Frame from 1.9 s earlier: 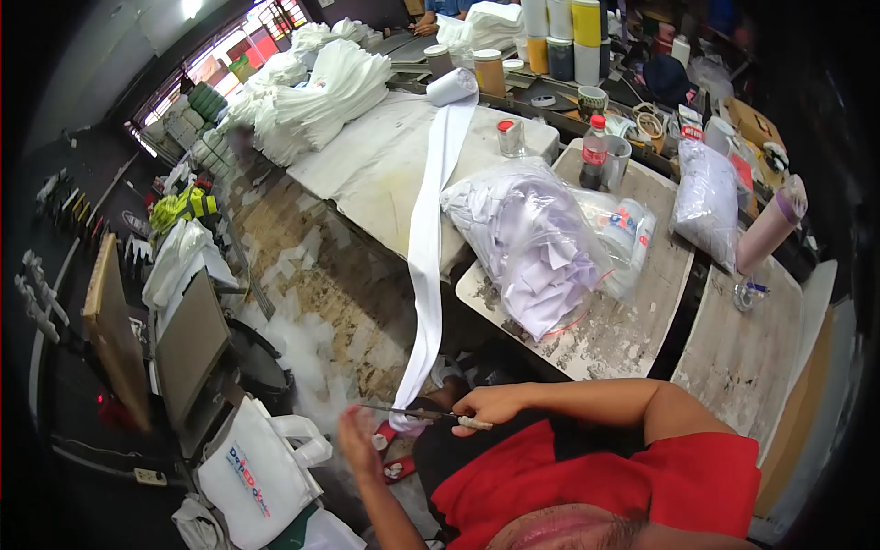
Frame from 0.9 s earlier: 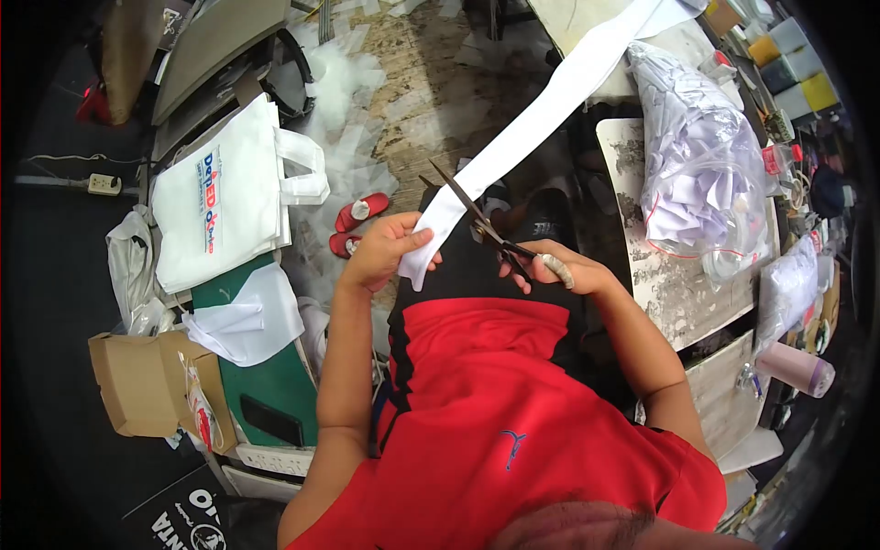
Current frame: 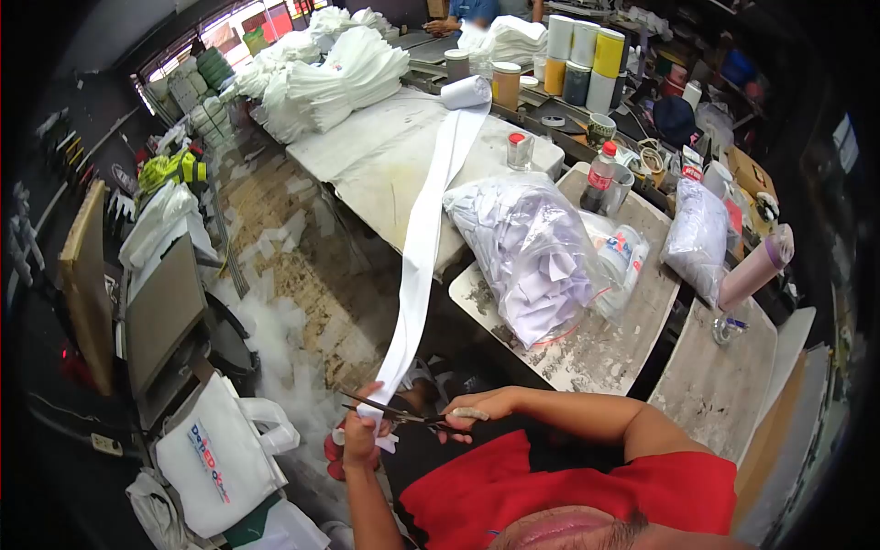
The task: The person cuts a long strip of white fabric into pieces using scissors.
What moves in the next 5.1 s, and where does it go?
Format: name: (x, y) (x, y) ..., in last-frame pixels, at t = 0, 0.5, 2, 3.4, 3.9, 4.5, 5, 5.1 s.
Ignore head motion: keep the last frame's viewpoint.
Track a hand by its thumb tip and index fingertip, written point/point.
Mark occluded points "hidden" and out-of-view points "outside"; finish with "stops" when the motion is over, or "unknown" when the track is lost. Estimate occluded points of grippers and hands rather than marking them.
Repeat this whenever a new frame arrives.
large metal scissors: (413, 418) (411, 412) (414, 428) (459, 436) (371, 423) (411, 415) (414, 406) (415, 404)
long white fabric strip with roll: (419, 247) (422, 247) (403, 271) (421, 257) (420, 252) (424, 250) stops
left hand: (368, 422)/(374, 379) (349, 397)/(373, 395) (322, 448)/(339, 465) (565, 279)/(574, 270) (574, 251)/(571, 242) outside unknown
right hand: (444, 422)/(449, 438) (439, 421)/(452, 434) (449, 434)/(459, 434) (445, 446)/(449, 440) (458, 434)/(449, 438) (441, 436)/(464, 424) (439, 425)/(461, 419) (438, 423)/(461, 420)

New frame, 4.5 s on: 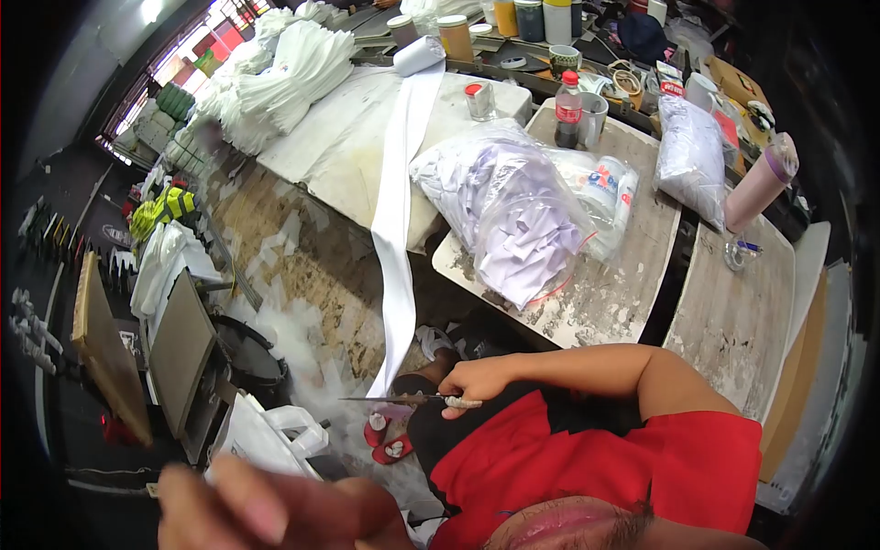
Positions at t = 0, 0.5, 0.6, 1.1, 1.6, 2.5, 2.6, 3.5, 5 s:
long white fabric strip with roll: (390, 231) (389, 228) (389, 226) (388, 225) (388, 225) (385, 228) (385, 230) (387, 232) (377, 295)
right hand: (444, 416)/(470, 398) (439, 405)/(464, 394) (438, 404)/(464, 395) (438, 404)/(462, 396) (438, 405)/(463, 394) (437, 406)/(464, 393) (439, 406)/(465, 392) (440, 407)/(460, 389) (433, 398)/(448, 405)

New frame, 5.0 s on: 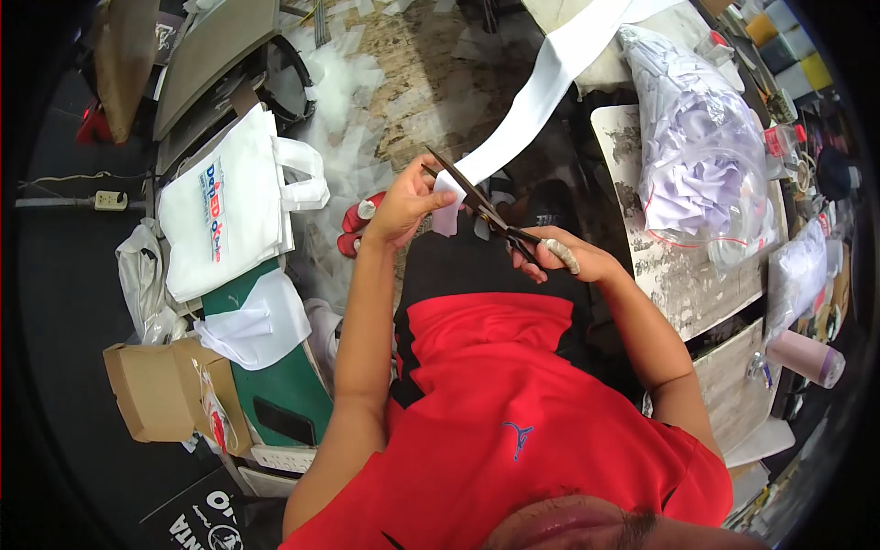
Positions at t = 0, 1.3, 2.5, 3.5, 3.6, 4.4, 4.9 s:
large metal scissors: (490, 216) (499, 212) (508, 236) (491, 224) (486, 203) (517, 201) (491, 221)
long white fabric strip with roll: (543, 94) (569, 54) (575, 74) (553, 104) (582, 97) (592, 93) (545, 104)
bunch of cut white fabric pieces: hidden hidden (390, 271) (459, 320) (584, 323) hidden hidden
left hand: (455, 183)/(458, 155) (423, 153)/(465, 162) (379, 220)/(391, 263) (487, 292)/(504, 289) (610, 322)/(629, 282) (391, 105)/(404, 97) (441, 193)/(446, 179)
right hand: (533, 246)/(524, 261) (519, 237)/(519, 259) (538, 262)/(530, 273) (518, 263)/(515, 267) (550, 290)/(517, 264) (533, 229)/(532, 247) (525, 252)/(517, 265)

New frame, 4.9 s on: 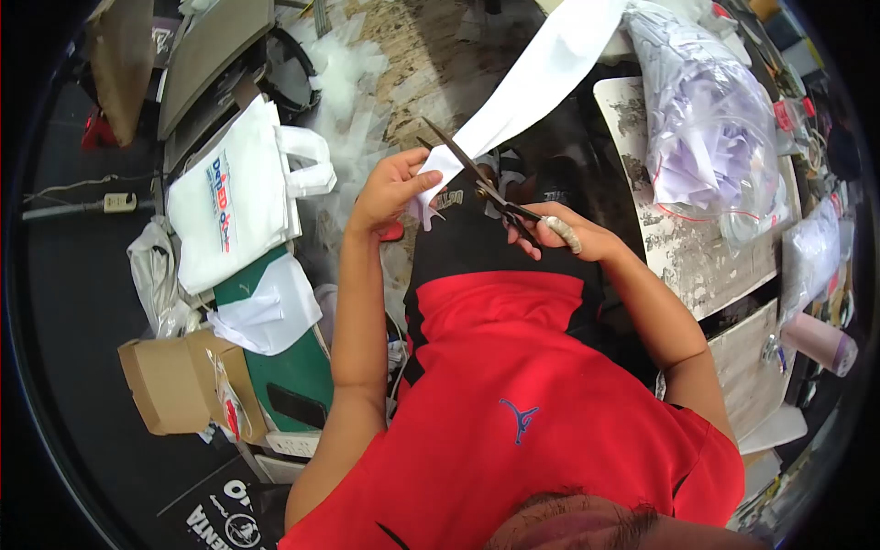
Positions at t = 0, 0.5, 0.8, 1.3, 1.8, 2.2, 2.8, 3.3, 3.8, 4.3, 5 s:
large metal scissors: (494, 195) (485, 201) (490, 191) (497, 193) (502, 191) (503, 197) (489, 194) (536, 169) (549, 130) (607, 187) outside
long white fabric strip with roll: (543, 76) (528, 73) (556, 46) (605, 11) (606, 14) (605, 20) (597, 15) (588, 25) (536, 37) (525, 86) (563, 93)
bunch of cut white fabric pieces: hidden hidden hidden hidden hidden hidden hidden (289, 322) (345, 229) (362, 245) (381, 256)
left hand: (442, 169)/(447, 156) (444, 188)/(446, 151) (421, 152)/(471, 149) (439, 127)/(460, 160) (424, 125)/(457, 147) (431, 137)/(462, 164) (373, 125)/(424, 143) (226, 323)/(298, 296) (372, 208)/(358, 241) (384, 236)/(377, 255) (448, 287)/(441, 294)
right hand: (529, 226)/(522, 240) (538, 223)/(522, 245) (553, 223)/(522, 243) (538, 219)/(517, 250) (534, 219)/(532, 246) (537, 216)/(526, 250) (523, 226)/(533, 246) (598, 237)/(549, 231) (564, 185)/(552, 193) (653, 198)/(613, 234) unknown

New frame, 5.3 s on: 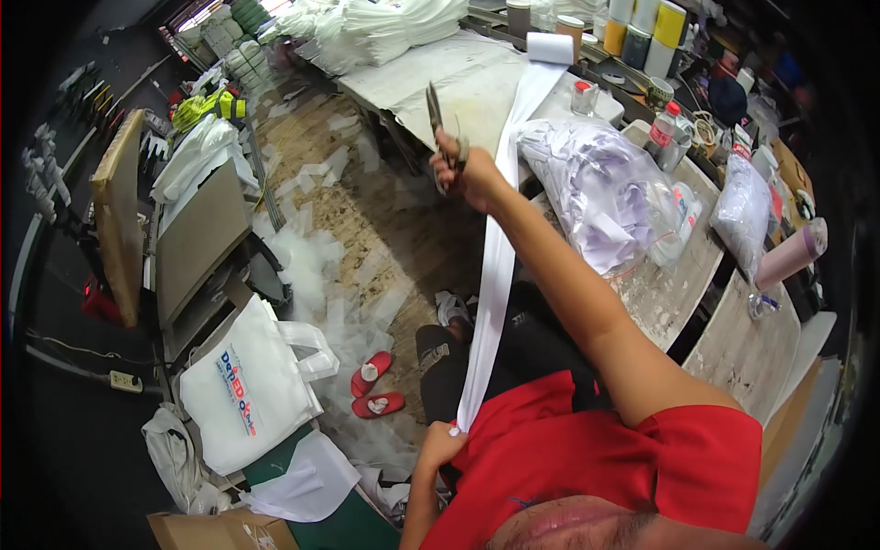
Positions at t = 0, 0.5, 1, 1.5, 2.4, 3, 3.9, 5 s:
large metal scissors: (441, 135) (469, 316) (468, 349) (472, 339) (485, 307) (486, 311) (480, 323) (483, 329)
long white fabric strip with roll: (496, 254) (489, 244) (479, 268) (481, 260) (529, 216) (514, 222) (512, 179) (511, 176)
bunch of cut white fabric pieces: (409, 411) (426, 414) (417, 388) (423, 387) (625, 314) hidden hidden hidden
left hand: (463, 431)/(457, 436) (401, 373)/(421, 397) (358, 361)/(431, 377) (357, 365)/(437, 375) (627, 320)/(643, 290) (377, 270)/(393, 264) (414, 284)/(450, 275) (425, 305)/(455, 310)
right hand: (441, 125)/(439, 157) (520, 312)/(507, 343) (517, 339)/(507, 374) (517, 340)/(512, 365) (532, 337)/(532, 345) (514, 328)/(525, 344) (514, 332)/(516, 354) (514, 328)/(517, 357)

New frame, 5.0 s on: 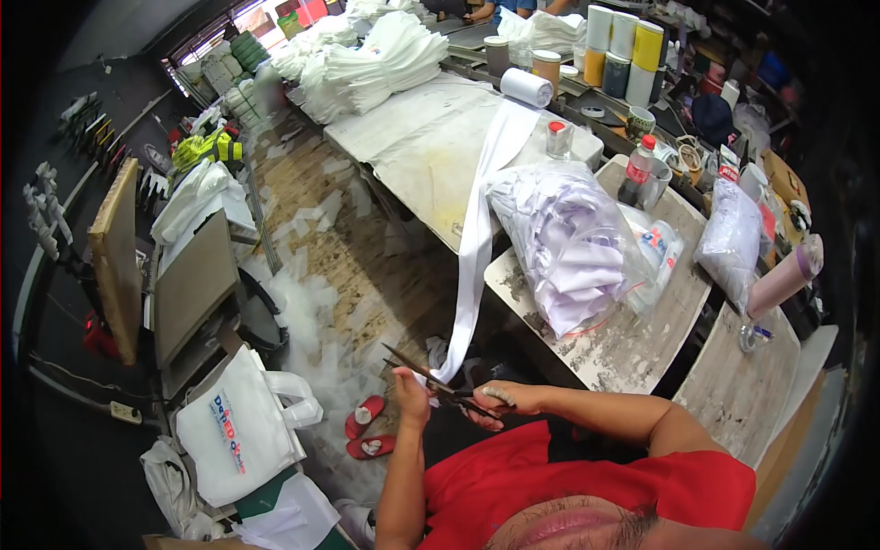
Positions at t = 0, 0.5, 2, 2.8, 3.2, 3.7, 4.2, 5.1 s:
large metal scissors: (443, 390) (438, 387) (443, 378) (442, 361) (435, 359) (433, 353) (447, 370) (441, 378)
long white fabric strip with roll: (476, 234) (478, 239) (472, 285) (483, 256) (477, 252) (477, 236) (469, 244) (466, 220)
bunch of cut white fabric pieces: hidden (404, 398) (413, 439) (581, 259) hidden hidden hidden hidden
left hand: (391, 365)/(425, 367) (347, 368)/(386, 378) (392, 400)/(427, 425) (598, 299)/(593, 264) (596, 261)/(593, 234) (615, 299)/(604, 266) outside/(116, 529) (255, 536)/(233, 507)

